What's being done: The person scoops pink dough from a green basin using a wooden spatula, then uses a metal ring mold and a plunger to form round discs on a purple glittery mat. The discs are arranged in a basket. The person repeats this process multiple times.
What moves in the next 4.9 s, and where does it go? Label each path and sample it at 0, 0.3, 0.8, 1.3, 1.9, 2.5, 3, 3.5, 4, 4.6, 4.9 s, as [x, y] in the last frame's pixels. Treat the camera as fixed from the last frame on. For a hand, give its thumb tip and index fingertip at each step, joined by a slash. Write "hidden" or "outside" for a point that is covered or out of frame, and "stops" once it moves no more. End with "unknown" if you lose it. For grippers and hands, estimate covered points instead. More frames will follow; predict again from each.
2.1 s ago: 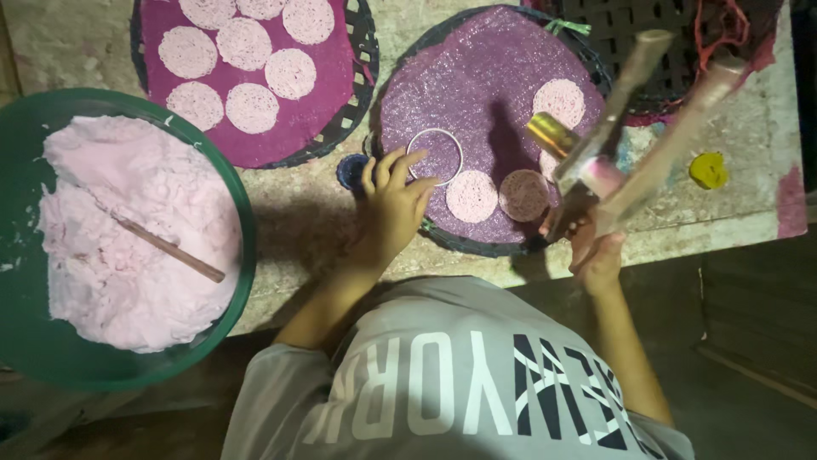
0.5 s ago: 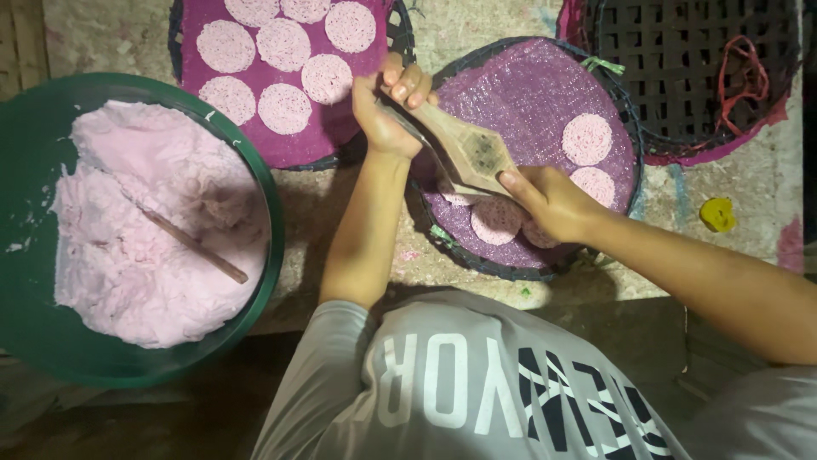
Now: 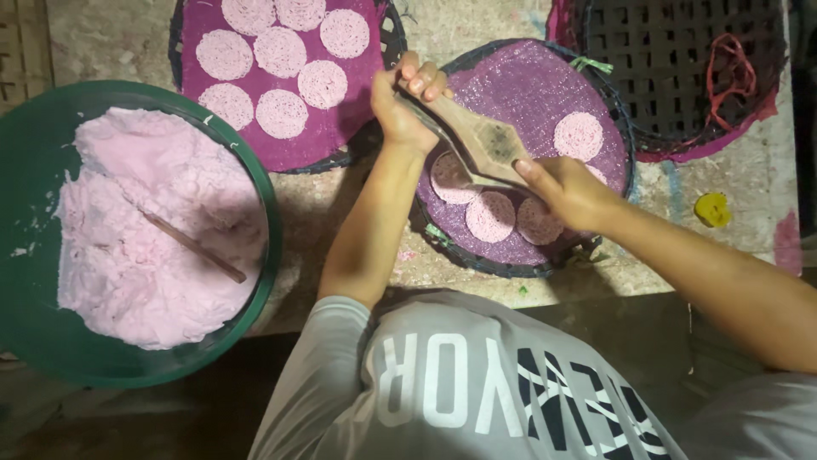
wooden press handle with brass barrel: [470, 169] [472, 161] [534, 133] [585, 172] [611, 187] [537, 238] [559, 434] [442, 299] [219, 240] outside outside
wooden press handle with white plunger: [493, 144] [498, 141] [572, 141] [618, 194] [638, 208] [584, 255] [599, 458] [596, 309] [221, 128] outside outside
thin ring mold: [456, 176] [456, 176] [456, 176] [456, 176] [464, 172] [481, 103] stops
wooden-handled spatula: [186, 241] [186, 241] [186, 241] [186, 241] [186, 241] [186, 241] [186, 241] [186, 241] [189, 217] [191, 188] [192, 175]
left hand: [393, 61]/[403, 77] [412, 73]/[436, 80] [428, 192]/[447, 170] [442, 200]/[464, 175] [465, 204]/[460, 127] [549, 254]/[584, 176] [571, 425]/[563, 397] [433, 327]/[457, 316] [249, 247]/[232, 212] [16, 218]/outside [28, 202]/outside
right hand: [520, 164]/[526, 194] [524, 166]/[520, 186] [586, 182]/[550, 183] [620, 232]/[581, 198] [635, 245]/[599, 205] [574, 289]/[590, 263] outside/[639, 402] [648, 248]/[652, 257] [326, 241]/[324, 214] [194, 242]/[189, 222] [233, 187]/[232, 169]

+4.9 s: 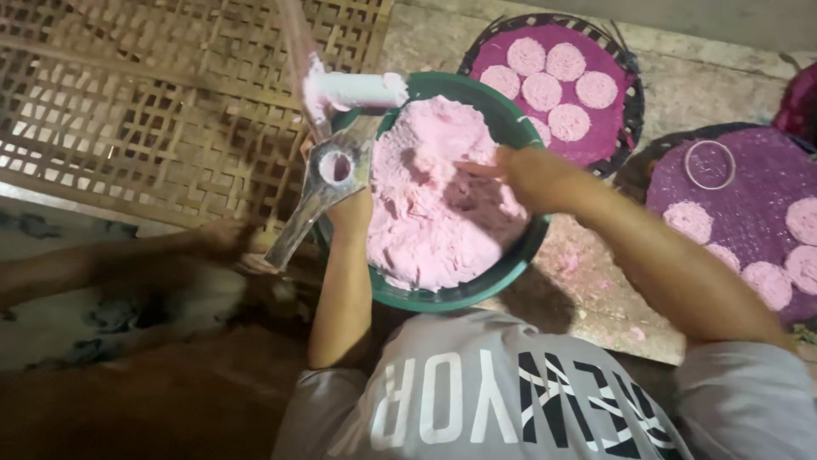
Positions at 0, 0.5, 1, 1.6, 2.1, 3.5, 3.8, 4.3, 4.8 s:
wooden press handle with brass barrel: [336, 167] [436, 201] [454, 185] [418, 172] [440, 153] [697, 243] outside outside outside
wooden press handle with white plunger: [313, 89] [491, 158] [520, 133] [453, 101] [439, 55] [791, 278] outside outside outside
thin ring mold: [710, 165] [710, 165] [710, 165] [710, 165] [710, 165] [710, 165] [710, 165] [666, 189] [657, 205]
wooden-handled spatula: [483, 170] [495, 201] [565, 198] [520, 170] [488, 170] [471, 176] stops
woven basket tray with glittery purple mat: [743, 230] [743, 230] [743, 230] [743, 230] [743, 230] [743, 230] [687, 227] [724, 217] [716, 210]
left hand: [372, 166]/[358, 153] [464, 206]/[462, 174] [474, 210]/[475, 184] [455, 180]/[443, 149] [457, 155]/[428, 109] [687, 291]/[715, 241] [635, 148]/[622, 130] [634, 224]/[645, 191] [645, 234]/[651, 217]
right hand: [510, 183]/[509, 172] [529, 220]/[504, 206] [636, 231]/[597, 192] [563, 207]/[547, 167] [506, 204]/[501, 176] [814, 359]/[787, 255] outside/[816, 298] outside outside/[804, 266]

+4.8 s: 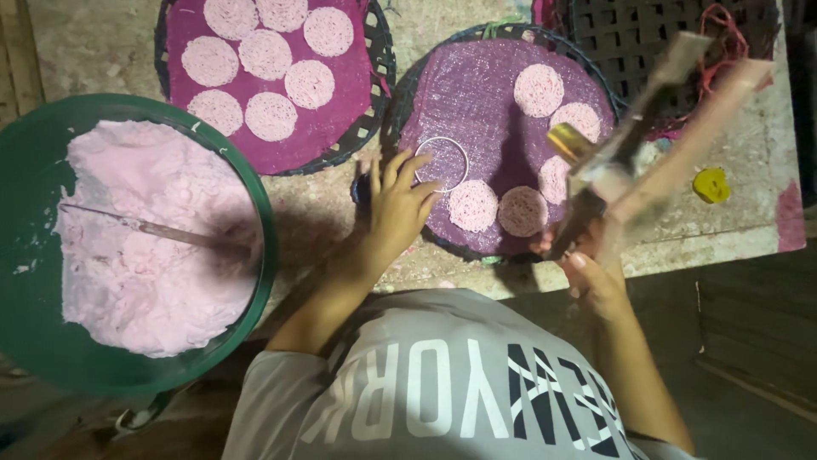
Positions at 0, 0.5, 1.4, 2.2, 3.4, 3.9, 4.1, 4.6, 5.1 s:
wooden press handle with brass barrel: [597, 166] [470, 203] [444, 159] [446, 169] [552, 137] [577, 156] [590, 161] [665, 191] [558, 170]
wooden press handle with white plunger: [638, 198] [515, 174] [473, 142] [472, 146] [587, 147] [610, 171] [623, 180] [689, 219] [595, 169]
thin ring mold: [442, 164] [437, 175] [437, 175] [437, 175] [437, 175] [443, 172] [450, 168] [511, 148] [508, 153]
left hand: [437, 198]/[439, 179] [369, 78]/[416, 78] [362, 61]/[378, 73] [364, 62]/[381, 74] [411, 174]/[408, 173] [444, 206]/[433, 131] [453, 204]/[438, 123] [509, 184]/[534, 94] [544, 75]/[561, 62]
right hand: [576, 258]/[574, 208] [549, 195]/[518, 227] [503, 163]/[515, 186] [500, 166]/[509, 188] [592, 191]/[549, 176] [612, 216]/[570, 188] [624, 220]/[583, 188] [688, 258]/[645, 216] [622, 196]/[588, 223]

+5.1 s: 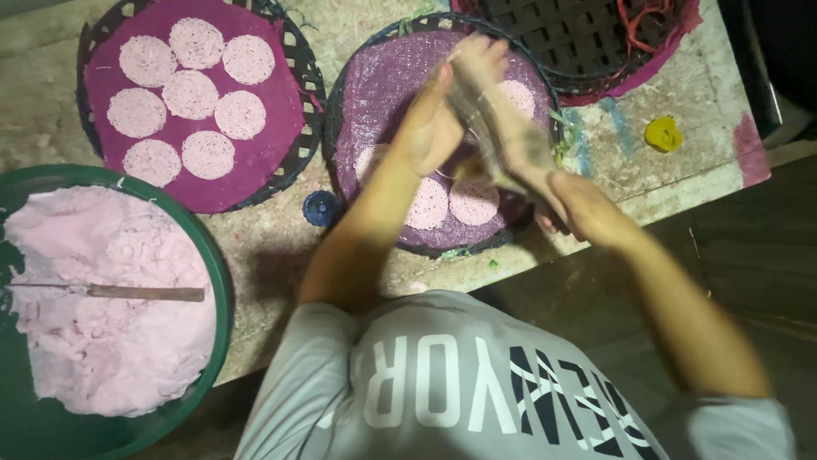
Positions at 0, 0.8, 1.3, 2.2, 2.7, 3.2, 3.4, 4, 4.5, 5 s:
wooden press handle with brass barrel: [495, 160] [474, 147] [458, 140] [592, 159] [607, 169] [622, 173] [622, 176] [429, 320] outside outside
wooden press handle with white plunger: [529, 151] [493, 127] [479, 121] [615, 163] [629, 177] [643, 181] [642, 184] [471, 340] outside outside
left hand: [451, 75]/[471, 58] [401, 63]/[412, 87] [405, 62]/[413, 65] [462, 132]/[472, 126] [452, 141]/[467, 116] [456, 147]/[470, 137] [457, 147]/[479, 131] [488, 396]/[498, 379] outside outside/[5, 438]
right hand: [561, 172]/[542, 203] [520, 139]/[533, 154] [510, 135]/[518, 156] [624, 198]/[579, 206] [632, 210]/[589, 205] [644, 215]/[601, 216] [643, 218]/[598, 220] [502, 365]/[534, 311] outside outside

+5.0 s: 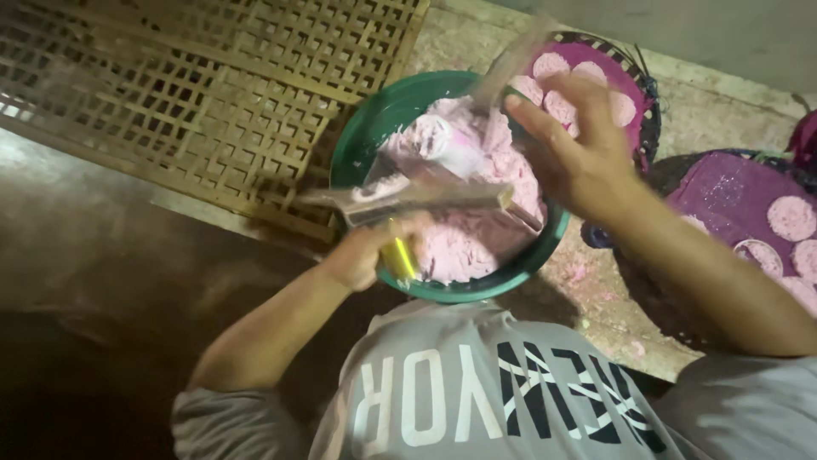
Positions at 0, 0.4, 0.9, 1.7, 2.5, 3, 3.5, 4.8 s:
wooden press handle with brass barrel: [393, 204] [331, 169] [336, 168] [333, 156] [441, 191] [411, 168] [416, 146] [372, 150]
wooden press handle with white plunger: [483, 102] [323, 96] [343, 101] [338, 98] [488, 134] [437, 91] [414, 57] [391, 82]
wooden-handled spatula: [516, 212] [516, 212] [458, 154] hidden [487, 181] [468, 160] [469, 188] [481, 165]
left hand: [404, 226]/[425, 222] [368, 172]/[351, 148] [365, 168]/[350, 148] [360, 164]/[355, 156] [466, 186]/[454, 140] [438, 169]/[413, 134] [429, 140]/[414, 109] [404, 152]/[383, 127]
right hand: [523, 150]/[522, 114] [385, 205]/[372, 155] [458, 172]/[457, 146] [433, 195]/[416, 178] [514, 190]/[486, 186] [512, 199]/[498, 167] [479, 205]/[474, 174] [512, 196]/[505, 177]

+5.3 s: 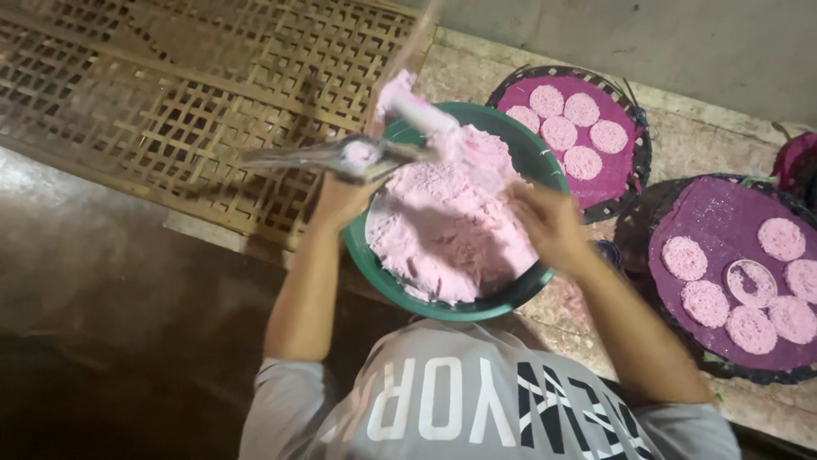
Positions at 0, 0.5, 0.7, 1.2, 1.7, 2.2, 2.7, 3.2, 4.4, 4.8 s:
wooden press handle with brass barrel: [357, 157] [363, 169] [338, 150] [537, 255] [706, 280] [787, 290] [724, 261] [751, 277] outside outside
wooden press handle with white plunger: [393, 92] [408, 88] [355, 64] [742, 242] [816, 283] outside [775, 270] [794, 274] outside outside
wooden-handled spatula: [498, 188] [493, 136] [454, 207] [452, 225] stops
left hand: [383, 180]/[378, 163] [382, 198]/[395, 162] [369, 167]/[371, 141] [556, 295]/[576, 265] [751, 319]/[756, 289] [746, 169]/[816, 171] [701, 175]/[715, 188] [715, 177]/[731, 189] [669, 269]/[697, 259] [669, 285]/[716, 239]
right hand: [505, 201]/[500, 181] [504, 153]/[495, 126] [465, 219]/[457, 199] [737, 246]/[730, 157] outside outside/[792, 343] [803, 308]/[753, 305] [816, 315]/[789, 346] outside/[808, 336] outside

